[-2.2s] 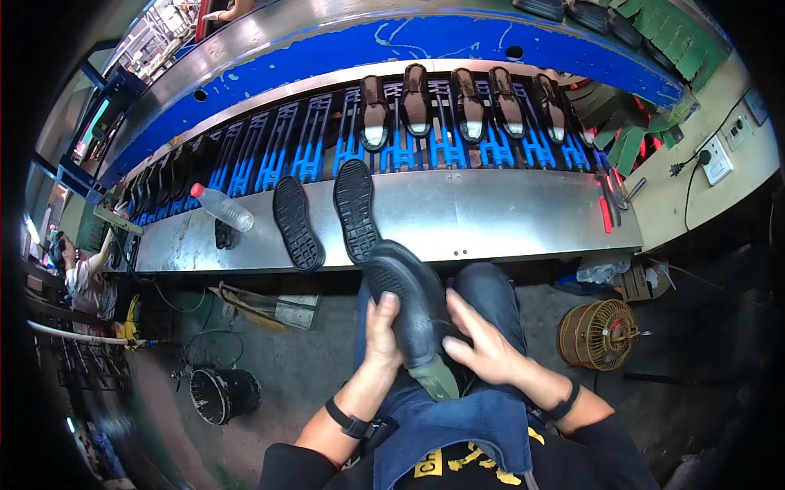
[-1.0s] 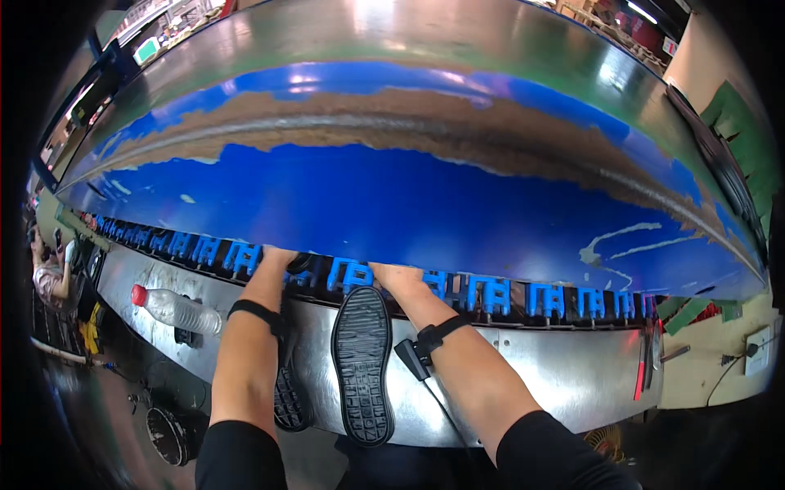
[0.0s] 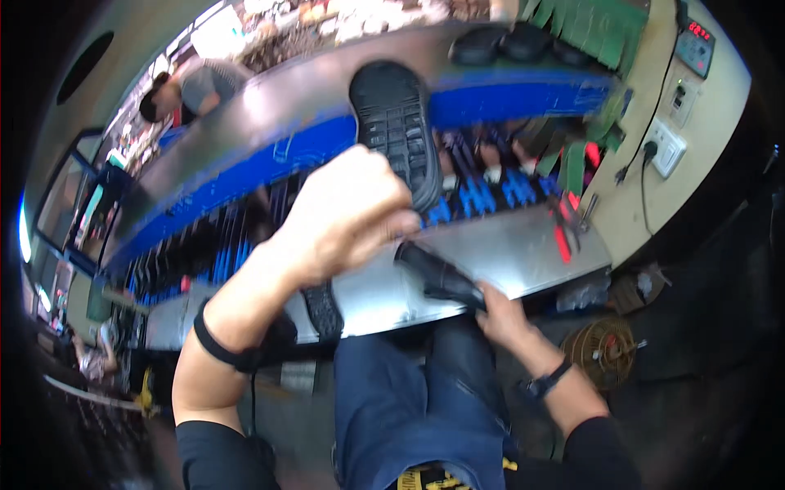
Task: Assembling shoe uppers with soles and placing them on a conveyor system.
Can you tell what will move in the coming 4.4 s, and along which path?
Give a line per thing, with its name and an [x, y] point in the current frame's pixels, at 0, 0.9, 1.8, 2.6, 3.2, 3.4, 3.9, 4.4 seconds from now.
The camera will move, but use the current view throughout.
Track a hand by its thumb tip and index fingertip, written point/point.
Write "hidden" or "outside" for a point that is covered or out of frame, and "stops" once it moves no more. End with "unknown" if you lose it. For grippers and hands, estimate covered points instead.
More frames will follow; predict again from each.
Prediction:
black shoe upper on green last: [442, 277] [458, 393] [372, 443] [364, 451] [399, 424] [427, 409] [424, 409] [313, 415]
black rubber sole: [395, 135] [327, 392] [319, 418] [329, 432] [384, 396] [410, 374] [413, 358] [329, 378]
left hand: [405, 232]/[400, 218] [274, 362]/[305, 328] [285, 418]/[346, 390] [313, 447]/[342, 400] [402, 437]/[350, 379] [415, 431]/[377, 373] [395, 420]/[379, 365] [286, 396]/[319, 360]
right hand: [480, 312]/[483, 278] [511, 382]/[476, 388] [414, 428]/[384, 411] [425, 435]/[392, 416] [448, 407]/[403, 395] [455, 369]/[414, 363] [446, 364]/[408, 364] [368, 416]/[371, 388]

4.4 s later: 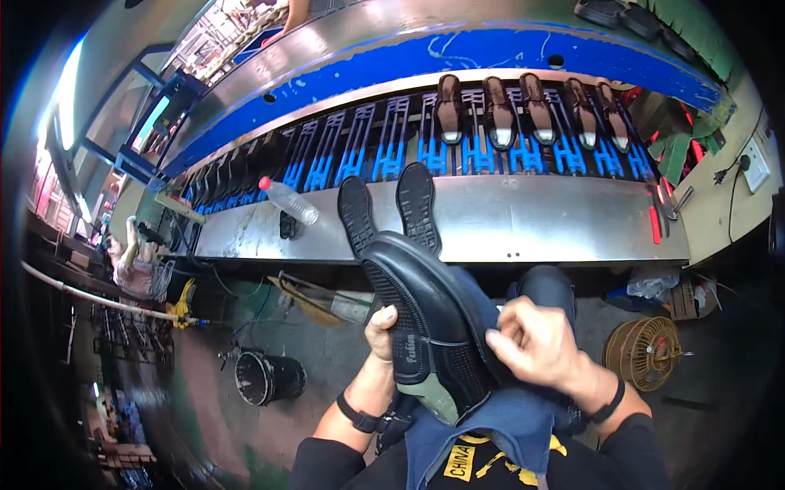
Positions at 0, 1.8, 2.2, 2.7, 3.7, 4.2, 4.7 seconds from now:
black shoe upper on green last: [427, 333] [471, 340] [486, 335] [471, 326] [509, 280] [510, 278] [508, 253]
black rubber sole: [451, 294] [502, 299] [511, 279] [498, 283] [516, 332] [518, 347] [515, 300]
left hand: [395, 308]/[439, 275] [510, 372]/[467, 255] [526, 357]/[478, 253] [492, 316]/[471, 248] [517, 297]/[519, 296] [503, 363]/[508, 348] [499, 276]/[497, 260]
right hand: [482, 345]/[493, 313] [507, 327]/[534, 309] [537, 295]/[551, 286] [495, 342]/[511, 268] [535, 308]/[537, 305] [539, 360]/[539, 335] [518, 283]/[524, 255]

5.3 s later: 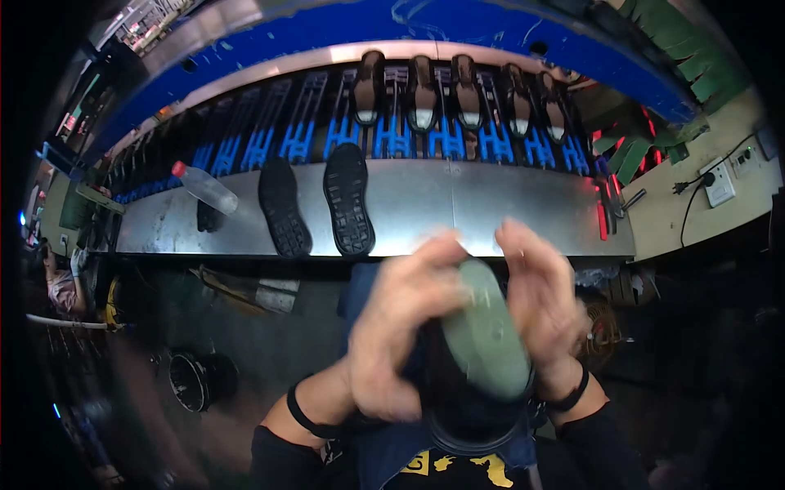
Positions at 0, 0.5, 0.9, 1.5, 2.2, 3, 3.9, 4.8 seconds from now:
black shoe upper on green last: [478, 349] [434, 328] [518, 334] [321, 118] [282, 114] stops
black shoe upper on green last: [368, 88] [368, 88] [368, 88] [369, 110] [479, 181] [478, 211] [517, 376] [461, 411]
black rubber sole: [472, 435] [434, 275] [516, 313] [335, 137] [288, 140] stops
black rubber sole: [583, 11] [583, 11] [583, 11] [583, 11] [583, 11] outside [376, 319] [399, 343]
black rubber sole: [348, 198] [348, 198] [348, 198] [348, 198] [320, 190] hidden [289, 223] [289, 223]
left hand: [413, 319]/[429, 230] [438, 316]/[401, 263] [442, 389]/[436, 340] [315, 107]/[301, 108] [365, 228]/[362, 200] [531, 6]/outside [343, 257]/[350, 251] [378, 336]/[437, 320]
right hand: [548, 281]/[500, 221] [440, 314]/[461, 267] [581, 325]/[561, 307] [376, 121]/[386, 104] [547, 207]/[522, 196] [498, 249]/[514, 228] [543, 317]/[503, 300] [492, 386]/[442, 370]

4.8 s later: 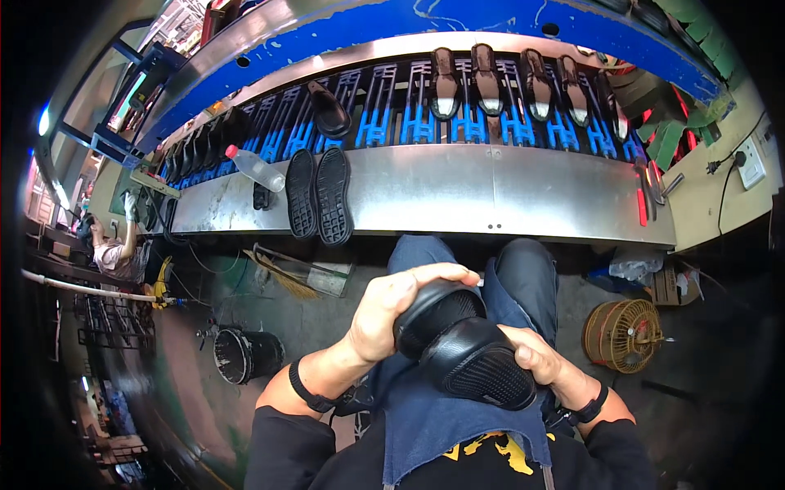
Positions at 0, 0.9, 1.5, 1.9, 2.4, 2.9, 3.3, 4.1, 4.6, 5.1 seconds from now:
black shoe upper on green last: [481, 364] [494, 350] [512, 327] [537, 318] [528, 321] [395, 320] [422, 334] [479, 304] [483, 253] [484, 226]
black rubber sole: [435, 312] [456, 320] [476, 303] [517, 272] [530, 278] [427, 263] [460, 293] [443, 302] [484, 277] [485, 275]
left hand: [404, 278]/[464, 275] [435, 307]/[478, 300] [496, 361]/[456, 265] [494, 338]/[505, 257] [492, 351]/[510, 267] [366, 285]/[426, 256] [379, 303]/[449, 275] [429, 253]/[455, 256] [468, 213]/[481, 222] [468, 332]/[477, 324]
right hand: [518, 350]/[473, 337] [517, 342]/[477, 342] [543, 324]/[492, 323] [559, 289]/[516, 279] [558, 294]/[517, 282] [460, 334]/[475, 319] [458, 277]/[440, 236] [473, 359]/[456, 341] [499, 219]/[491, 223] [511, 330]/[508, 313]

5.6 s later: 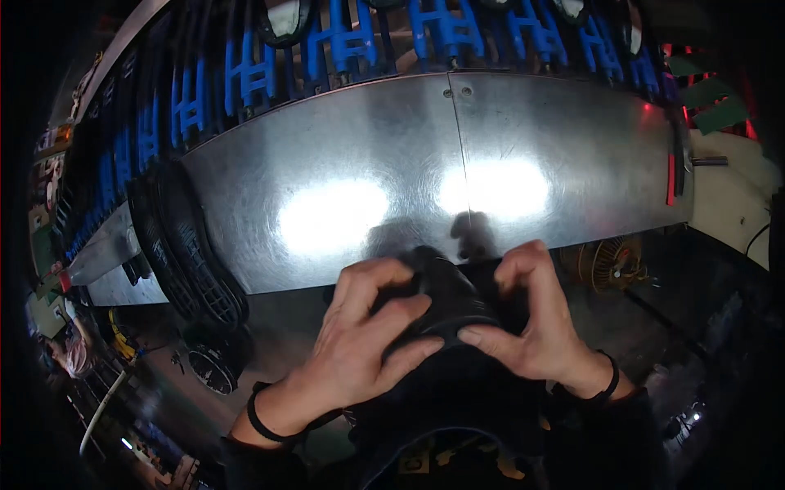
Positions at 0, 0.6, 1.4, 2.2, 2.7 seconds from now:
black shoe upper on green last: [444, 300] hidden outside [184, 114] [125, 104]
black shoe upper on green last: [283, 20] [283, 20] [283, 20] [232, 49] [473, 196]
black rubber sole: [449, 339] hidden [429, 473] [202, 143] [141, 130]
left hand: [427, 335]/[424, 297] outside [335, 372]/[370, 332] [165, 74]/[156, 77] [309, 167]/[284, 99]
right hand: [466, 324]/[500, 282] outside [577, 414]/[563, 370] [217, 79]/[239, 19] [528, 256]/[525, 169]

